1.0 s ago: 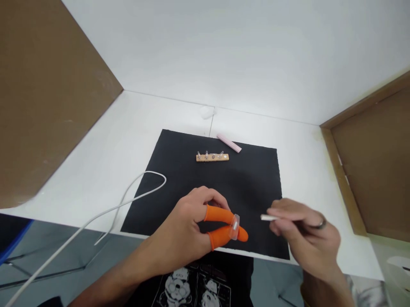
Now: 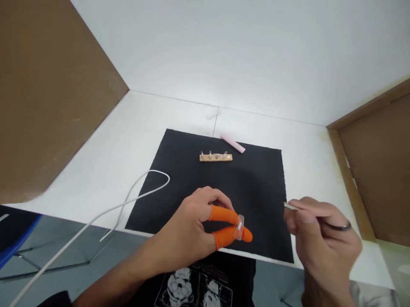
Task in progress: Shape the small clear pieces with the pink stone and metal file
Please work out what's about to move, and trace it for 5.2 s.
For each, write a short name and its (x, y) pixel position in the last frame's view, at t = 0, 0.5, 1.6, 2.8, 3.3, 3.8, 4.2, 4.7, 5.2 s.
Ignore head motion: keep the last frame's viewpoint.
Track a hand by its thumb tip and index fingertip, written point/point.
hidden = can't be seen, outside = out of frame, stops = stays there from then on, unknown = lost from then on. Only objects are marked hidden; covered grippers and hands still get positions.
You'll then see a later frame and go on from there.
small metal file: (291, 207) (272, 228) (254, 271) (282, 217) (277, 216) (286, 218) (277, 227) (284, 222) (285, 222)
right hand: (291, 215)/(286, 214) (274, 229)/(270, 231) (263, 254)/(258, 255) (282, 220)/(282, 222) (281, 220)/(279, 227) (287, 222)/(285, 230) (284, 232)/(278, 245) (290, 227)/(284, 236) (285, 230)/(284, 236)

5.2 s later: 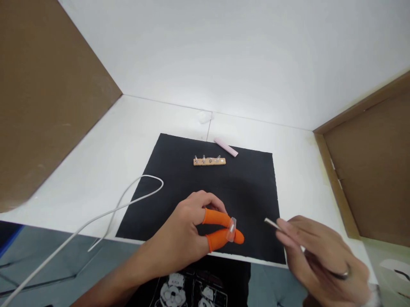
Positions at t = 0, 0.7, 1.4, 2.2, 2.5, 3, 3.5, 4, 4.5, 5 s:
small metal file: (272, 223) (233, 275) (265, 225) (239, 275) (280, 228) (277, 227) (263, 230) (260, 226) stops
right hand: (272, 232)/(270, 237) (265, 243)/(273, 235) (266, 255)/(276, 238) (265, 256)/(257, 275) (286, 228)/(278, 238) (249, 262)/(252, 257) (257, 236)/(262, 232) (254, 238)/(253, 245) (265, 229)/(259, 241) (267, 231)/(262, 239)

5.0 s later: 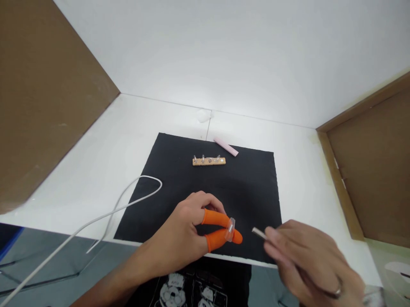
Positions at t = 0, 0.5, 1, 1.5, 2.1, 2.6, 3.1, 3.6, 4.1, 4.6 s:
small metal file: (259, 233) (269, 227) (274, 229) (280, 235) (237, 290) outside (238, 291) (239, 284) (243, 283) (253, 281)
clear nail tip on peg: (230, 229) (230, 229) (231, 232) (232, 237) (231, 238) (231, 240) (230, 242) (232, 241) stops
left hand: (229, 230)/(231, 233) (230, 230)/(230, 233) (231, 233)/(233, 238) (231, 235)/(232, 240) (229, 241)/(233, 245) (230, 242)/(233, 247) (228, 243)/(231, 248) (231, 242)/(233, 246) stops
right hand: (268, 236)/(262, 245) (277, 230)/(270, 238) (275, 234)/(272, 241) (284, 239)/(280, 247) (256, 269)/(249, 279) (263, 275)/(274, 262) (264, 279)/(252, 291) (259, 270)/(250, 279) (267, 271)/(253, 281) (270, 263)/(263, 287)

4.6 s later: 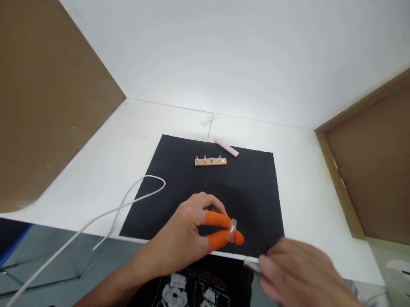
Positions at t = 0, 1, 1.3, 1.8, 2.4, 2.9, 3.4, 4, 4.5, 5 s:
small metal file: (252, 265) (253, 255) (239, 257) (234, 258) (260, 229) (263, 229) (259, 220) (243, 243) (248, 188) (239, 172)
clear nail tip on peg: (232, 230) (231, 228) (230, 228) (230, 226) (232, 227) (233, 229) (233, 230) (231, 224) (225, 179) (231, 159)
left hand: (231, 232)/(234, 235) (230, 229)/(233, 233) (229, 228)/(232, 233) (229, 228)/(231, 232) (230, 228)/(234, 233) (231, 232)/(236, 236) (231, 232)/(235, 235) (230, 225)/(233, 228) (223, 178)/(223, 179) (227, 158)/(228, 161)
right hand: (267, 249)/(261, 270) (233, 282)/(244, 270) (249, 253)/(244, 260) (253, 240)/(247, 253) (273, 228)/(263, 238) (270, 230)/(263, 238) (272, 226)/(264, 234) (257, 241)/(251, 247) (253, 191)/(250, 194) (242, 177)/(240, 180)

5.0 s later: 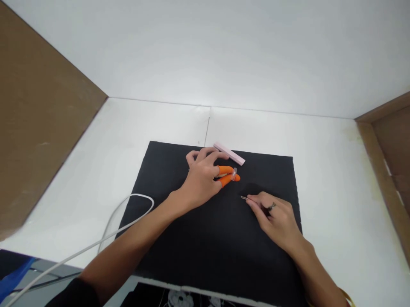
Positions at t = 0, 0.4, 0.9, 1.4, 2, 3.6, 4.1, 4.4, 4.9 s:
small metal file: (245, 198) (243, 201) (244, 201) (244, 202) (242, 208) stops
clear nail tip on peg: (234, 174) (232, 172) (229, 171) (224, 171) (226, 172) (218, 182) stops
left hand: (230, 172)/(230, 175) (229, 168)/(229, 171) (225, 169)/(227, 172) (221, 171)/(223, 171) (220, 178)/(221, 171) (118, 185)/(132, 192) unknown
right hand: (250, 199)/(247, 202) (248, 201)/(246, 205) (249, 201)/(247, 204) (249, 202)/(246, 206) (246, 205)/(246, 212) (215, 231)/(219, 228) unknown

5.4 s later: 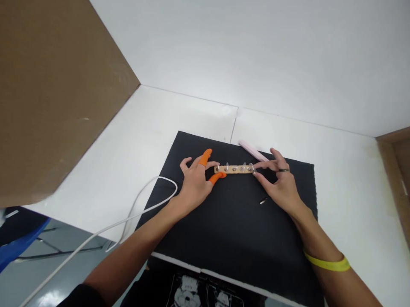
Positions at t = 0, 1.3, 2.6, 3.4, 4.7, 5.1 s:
pink stone block: (254, 152) (254, 152) (253, 152) (286, 164) (297, 189) (300, 194)
clear nail tip on peg: (217, 167) (217, 167) (220, 168) hidden (259, 184) (293, 198)
right hand: (254, 171)/(265, 148) (250, 167)/(253, 156) (255, 159)/(259, 150) (299, 169)/(288, 161) (289, 163)/(274, 158) (303, 167)/(284, 163)

